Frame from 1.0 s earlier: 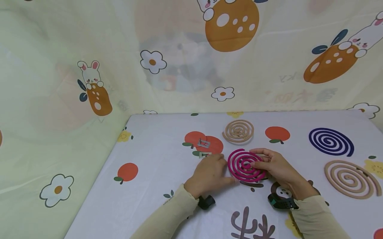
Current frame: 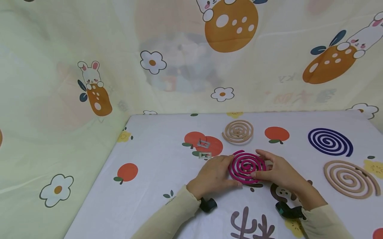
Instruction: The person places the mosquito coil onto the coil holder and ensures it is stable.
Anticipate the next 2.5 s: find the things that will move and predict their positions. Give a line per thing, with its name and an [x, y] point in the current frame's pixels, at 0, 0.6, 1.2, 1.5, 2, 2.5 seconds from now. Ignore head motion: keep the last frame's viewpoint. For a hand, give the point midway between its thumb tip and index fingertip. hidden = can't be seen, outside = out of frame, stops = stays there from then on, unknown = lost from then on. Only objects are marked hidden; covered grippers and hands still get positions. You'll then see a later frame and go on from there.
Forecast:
pink mosquito coil: [247, 167] [249, 165] [255, 159] [262, 156] [267, 152] [269, 151]
left hand: [243, 168] [245, 166] [251, 161] [257, 159] [263, 156] [264, 154]
right hand: [256, 160] [256, 164] [263, 159] [270, 156] [275, 153] [278, 150]

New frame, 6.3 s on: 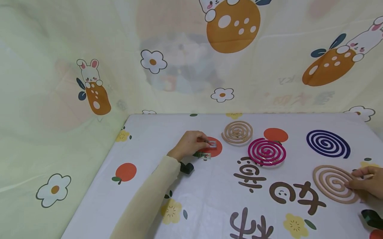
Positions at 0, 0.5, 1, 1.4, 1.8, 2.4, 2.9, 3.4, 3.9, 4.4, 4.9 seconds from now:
tan mosquito coil: hidden hidden hidden [303, 193] [293, 193] [275, 192] [266, 191] [257, 187] [247, 185] [243, 185] [240, 185]
small metal coil holder: [211, 144] [222, 157] [231, 168] [236, 179] [239, 188] stops
left hand: [215, 143] [225, 155] [233, 166] [237, 176] [240, 184] [241, 186] [235, 188] [235, 193] [237, 195] [238, 196] [239, 198]

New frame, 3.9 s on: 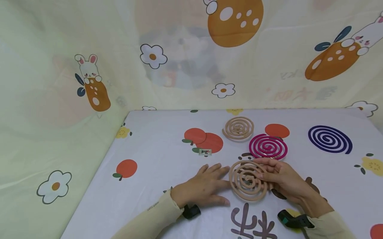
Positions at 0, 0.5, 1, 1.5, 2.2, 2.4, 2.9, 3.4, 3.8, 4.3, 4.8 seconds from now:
tan mosquito coil: [248, 181] [244, 181] [242, 181] stops
right hand: [260, 167] [255, 167] [252, 166] [249, 167] stops

